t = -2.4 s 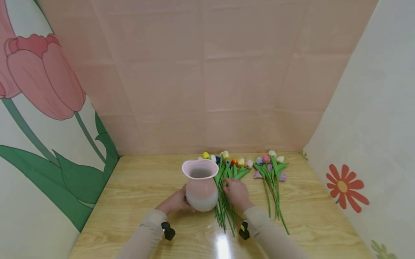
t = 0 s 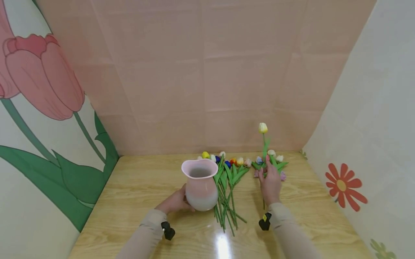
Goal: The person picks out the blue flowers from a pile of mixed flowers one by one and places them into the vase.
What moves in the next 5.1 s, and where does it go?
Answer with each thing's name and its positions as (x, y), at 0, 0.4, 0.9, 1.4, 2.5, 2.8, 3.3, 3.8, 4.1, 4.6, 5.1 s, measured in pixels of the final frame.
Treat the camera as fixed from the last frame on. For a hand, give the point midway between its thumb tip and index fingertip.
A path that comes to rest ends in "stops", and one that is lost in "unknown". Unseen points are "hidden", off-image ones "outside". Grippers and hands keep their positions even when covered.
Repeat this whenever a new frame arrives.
pale yellow tulip: (266, 161) (269, 169) (267, 179) (268, 181) (260, 182) stops
white and yellow tulip: (231, 186) (231, 186) (231, 186) (231, 186) (231, 186) (231, 186) (231, 186) (231, 185) (233, 178) (235, 165) (249, 161)
right hand: (274, 163) (278, 170) (275, 178) (275, 181) (254, 175) (246, 183) (243, 190) (243, 189) (243, 182) (247, 167) (260, 164)

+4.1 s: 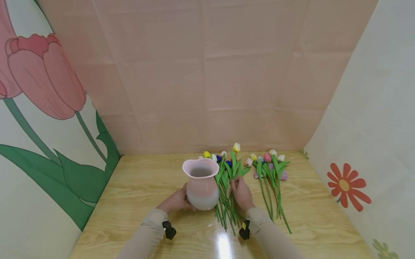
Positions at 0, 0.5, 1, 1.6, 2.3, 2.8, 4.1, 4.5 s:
white and yellow tulip: (234, 178) (236, 164) (250, 161) (272, 166) (276, 178) stops
right hand: (244, 181) (248, 167) (261, 163) (282, 167) (288, 177) (286, 178) (229, 188) (230, 188)

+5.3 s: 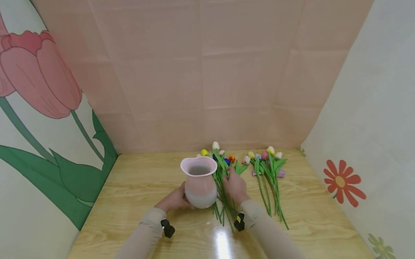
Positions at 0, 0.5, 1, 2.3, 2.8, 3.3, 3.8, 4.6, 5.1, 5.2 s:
white tulip: (225, 173) (236, 163) (252, 159) (267, 178) stops
red and orange tulip: (230, 186) (230, 186) (230, 186) (230, 186) (230, 186) (230, 186) (231, 185) (241, 175) (256, 166) (259, 165)
right hand: (236, 173) (245, 163) (261, 159) (277, 179) (265, 168) (243, 181) (243, 184) (251, 173) (266, 163) (269, 163)

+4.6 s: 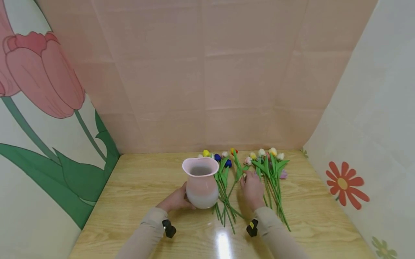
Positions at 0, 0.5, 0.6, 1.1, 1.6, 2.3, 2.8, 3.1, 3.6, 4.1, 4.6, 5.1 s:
red and orange tulip: (243, 176) (258, 167) (261, 166) (271, 170) (274, 175) stops
pale pink tulip: (233, 184) (233, 184) (233, 184) (233, 184) (233, 184) (233, 184) (233, 184) (233, 184) (233, 184) (234, 184) (237, 180) (250, 168)
right hand: (253, 174) (268, 164) (271, 164) (281, 166) (285, 172) (286, 175) (283, 171) (269, 166) (246, 186) (246, 185) (248, 183) (260, 167)

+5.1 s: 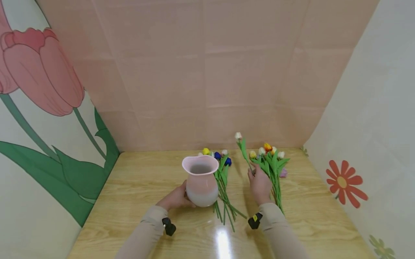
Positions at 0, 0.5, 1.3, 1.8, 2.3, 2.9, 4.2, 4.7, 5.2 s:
pale pink tulip: (250, 166) (259, 170) (257, 179) stops
pale pink tulip: (220, 179) (220, 179) (220, 179) (220, 179) (220, 179) (220, 179) (229, 170) (243, 162) (256, 165)
right hand: (259, 166) (268, 170) (266, 179) (265, 176) (247, 171) (229, 183) (240, 169) (252, 162) (265, 164)

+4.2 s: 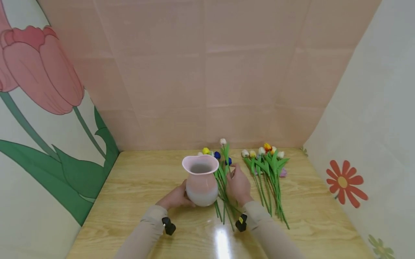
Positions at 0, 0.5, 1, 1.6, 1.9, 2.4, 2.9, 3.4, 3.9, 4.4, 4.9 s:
pale pink tulip: (229, 170) (243, 161) (255, 165) (261, 175) stops
right hand: (240, 169) (252, 161) (265, 164) (268, 173) (268, 175) (267, 174) (253, 168) (236, 176) (231, 187) (231, 186) (232, 183)

